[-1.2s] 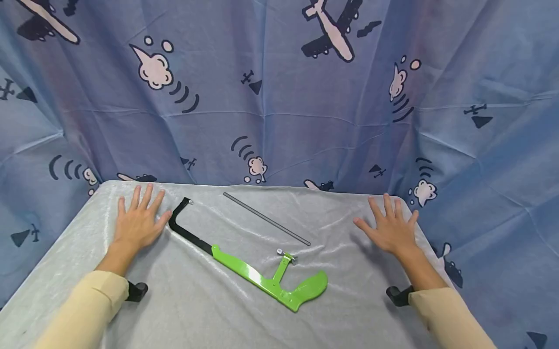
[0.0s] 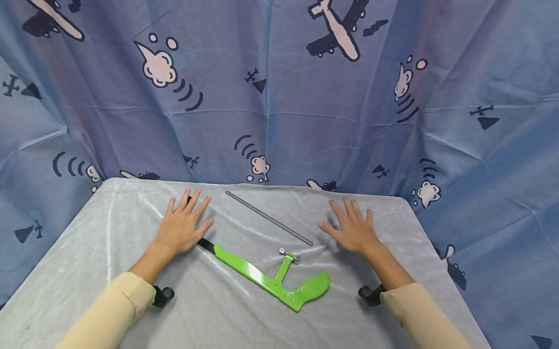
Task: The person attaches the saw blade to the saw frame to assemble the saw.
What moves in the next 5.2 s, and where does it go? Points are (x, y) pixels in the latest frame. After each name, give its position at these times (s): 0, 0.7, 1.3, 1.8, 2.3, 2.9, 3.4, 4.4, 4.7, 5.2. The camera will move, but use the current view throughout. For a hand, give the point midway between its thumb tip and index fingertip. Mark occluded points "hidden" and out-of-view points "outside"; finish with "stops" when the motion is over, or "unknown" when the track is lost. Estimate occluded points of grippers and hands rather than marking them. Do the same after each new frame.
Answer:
left hand: (221, 208) (249, 224) (264, 234) (272, 238) (278, 243) (282, 246) (288, 254) (292, 263) (293, 266) (295, 267)

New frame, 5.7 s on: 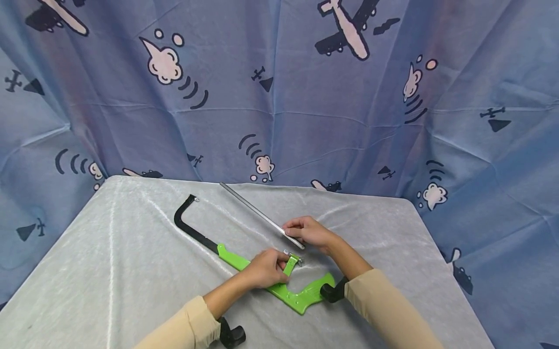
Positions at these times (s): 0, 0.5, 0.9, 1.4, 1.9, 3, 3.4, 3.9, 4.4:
metal saw blade: (262, 215) (260, 213) (257, 214) (252, 219) (246, 222) (241, 223) stops
right hand: (292, 231) (290, 230) (288, 230) (284, 233) (278, 234) (273, 234) stops

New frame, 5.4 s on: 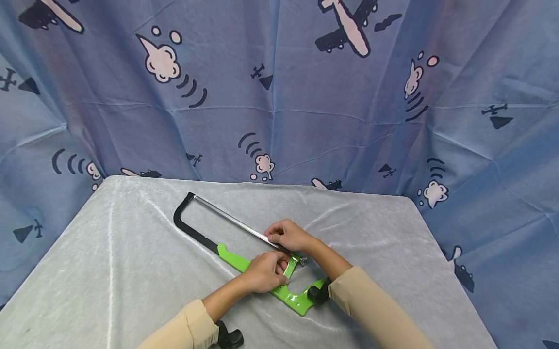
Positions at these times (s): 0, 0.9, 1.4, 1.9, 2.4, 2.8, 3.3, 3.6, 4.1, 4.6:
right hand: (276, 238) (300, 239) (309, 250) (313, 255) (314, 258) (316, 266) (312, 270) (312, 270) (314, 268) (311, 263)

